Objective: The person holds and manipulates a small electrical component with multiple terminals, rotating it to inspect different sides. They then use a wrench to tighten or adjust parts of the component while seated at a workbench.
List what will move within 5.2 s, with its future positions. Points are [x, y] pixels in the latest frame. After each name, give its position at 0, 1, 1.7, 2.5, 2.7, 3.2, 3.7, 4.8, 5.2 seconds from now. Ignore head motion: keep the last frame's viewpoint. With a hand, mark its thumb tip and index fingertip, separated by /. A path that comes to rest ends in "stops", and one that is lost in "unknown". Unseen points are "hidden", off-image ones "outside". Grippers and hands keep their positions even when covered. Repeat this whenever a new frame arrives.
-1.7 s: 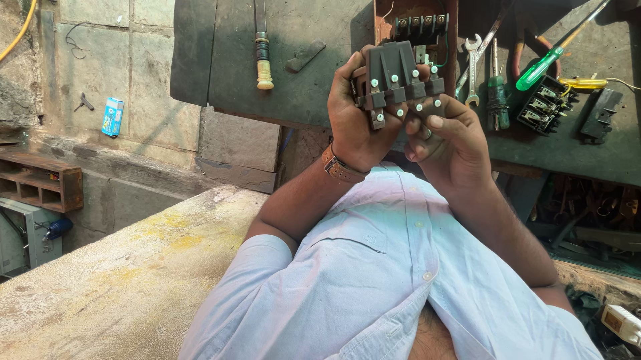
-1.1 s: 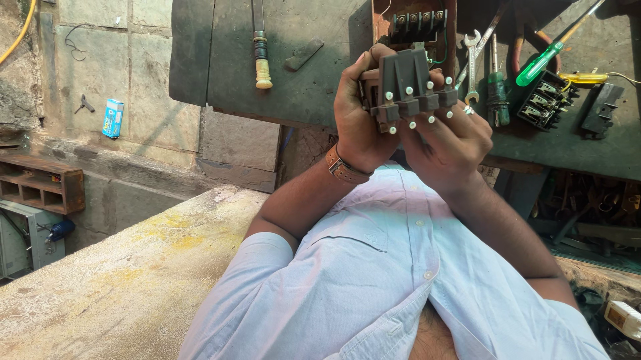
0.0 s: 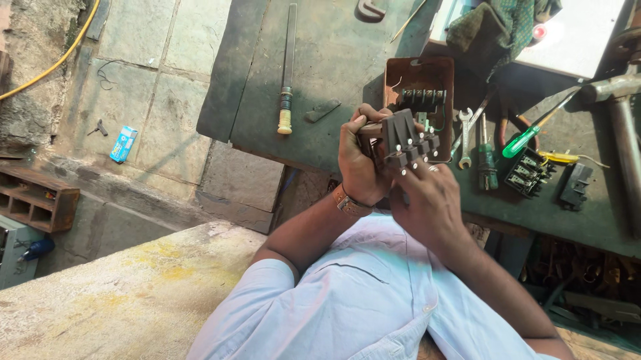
right hand: [395, 190]/[385, 170] [394, 190]/[383, 151] [392, 192]/[382, 163] [396, 193]/[393, 178] [396, 195]/[392, 175] [391, 193]/[382, 170] [393, 195]/[392, 184] stops

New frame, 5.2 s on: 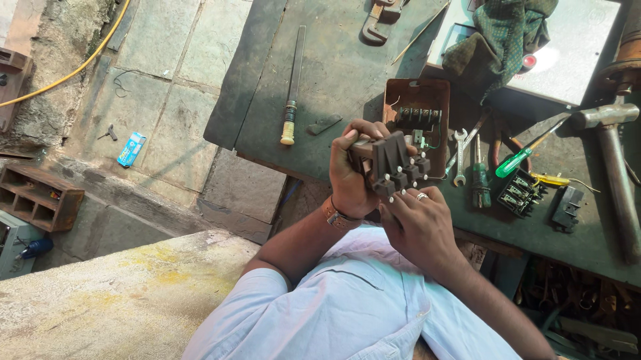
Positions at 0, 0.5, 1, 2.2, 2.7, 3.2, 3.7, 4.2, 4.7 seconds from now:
left hand: [355, 133]/[377, 143] [376, 140]/[391, 148] [366, 137]/[382, 138] [370, 135]/[379, 136] [379, 130]/[385, 138] [436, 175]/[446, 172] [419, 159]/[433, 160] [435, 185]/[448, 172] [397, 170]/[395, 171]
right hand: [384, 205]/[385, 198] [390, 210]/[391, 198] [384, 207]/[388, 201] [391, 202]/[382, 181] [403, 191]/[401, 182] [461, 185]/[444, 181] [504, 159]/[492, 153] [500, 151]/[488, 145] [455, 151]/[444, 145]

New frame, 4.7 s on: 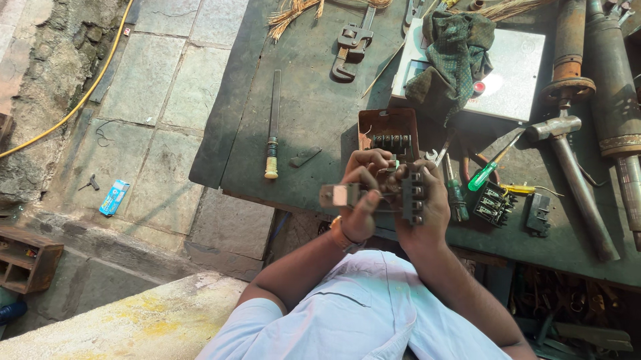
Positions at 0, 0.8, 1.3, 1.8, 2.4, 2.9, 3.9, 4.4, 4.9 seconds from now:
left hand: [375, 192]/[374, 193] [344, 161]/[383, 156] [346, 174]/[371, 154] [353, 188]/[385, 171] [351, 177]/[371, 164] [353, 171]/[367, 172] [356, 171]/[373, 168] [356, 171]/[372, 172] [354, 165]/[370, 172]
right hand: [428, 170]/[417, 166] [379, 201]/[381, 195] [376, 213]/[371, 202] [377, 213]/[372, 203] [373, 227]/[370, 214] [365, 228]/[372, 223] [375, 209]/[374, 202] [378, 216]/[367, 204] [371, 229]/[375, 222]

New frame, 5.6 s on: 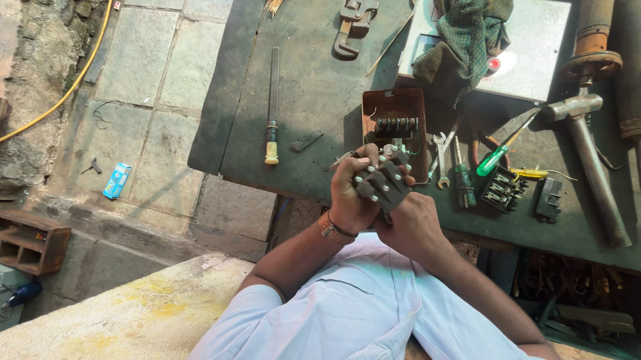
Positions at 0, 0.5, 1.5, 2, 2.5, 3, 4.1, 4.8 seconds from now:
left hand: [362, 158]/[372, 166] [363, 159]/[373, 165] [340, 139]/[367, 159] [346, 141]/[371, 161] [345, 142]/[371, 160] [345, 143]/[371, 162] [348, 149]/[373, 172] [343, 149]/[368, 171]
right hand: [375, 215]/[380, 206] [379, 213]/[381, 201] [376, 207]/[378, 201] [380, 201]/[381, 192] [378, 200]/[379, 193] [373, 201]/[376, 193] [374, 206]/[370, 196] [378, 208]/[379, 201]

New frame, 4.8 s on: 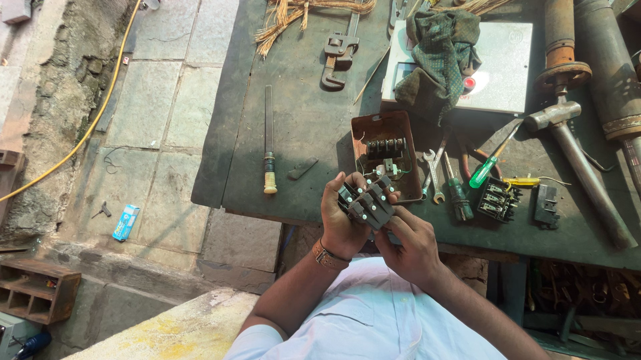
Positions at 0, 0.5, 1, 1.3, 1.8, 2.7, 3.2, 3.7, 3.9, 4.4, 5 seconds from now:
left hand: [336, 174]/[362, 192] [340, 173]/[363, 192] [343, 169]/[367, 186] [346, 173]/[364, 185] [331, 164]/[355, 182] [346, 167]/[367, 178] [342, 171]/[362, 178] [342, 174]/[360, 178] [345, 168]/[368, 177] [338, 169]/[359, 172] [331, 171]/[349, 172]
right hand: [376, 227]/[376, 220] [374, 226]/[374, 217] [372, 229]/[368, 221] [371, 232]/[376, 230] [370, 233]/[374, 228] [380, 229]/[371, 206] [379, 234]/[372, 204] [376, 234]/[380, 214] [376, 236]/[381, 220] [374, 236]/[371, 200] [369, 234]/[363, 200]

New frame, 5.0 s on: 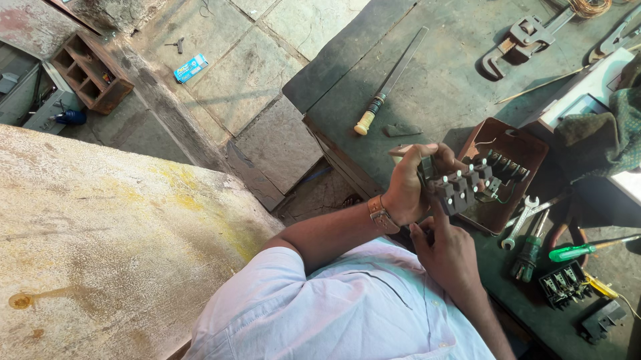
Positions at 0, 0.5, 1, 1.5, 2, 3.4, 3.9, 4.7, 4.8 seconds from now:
left hand: [434, 152]/[451, 165] [420, 146]/[436, 162] [389, 119]/[403, 132] [397, 122]/[409, 143] [390, 122]/[405, 136] [382, 115]/[397, 129] [392, 122]/[406, 145] [443, 150]/[454, 172] [446, 156]/[456, 178]
right hand: [417, 228]/[434, 196] [406, 213]/[415, 182] [382, 196]/[395, 171] [382, 192]/[396, 175] [380, 195]/[394, 173] [377, 189]/[387, 178] [377, 197]/[385, 190] [416, 221]/[424, 212] [418, 225]/[423, 208]

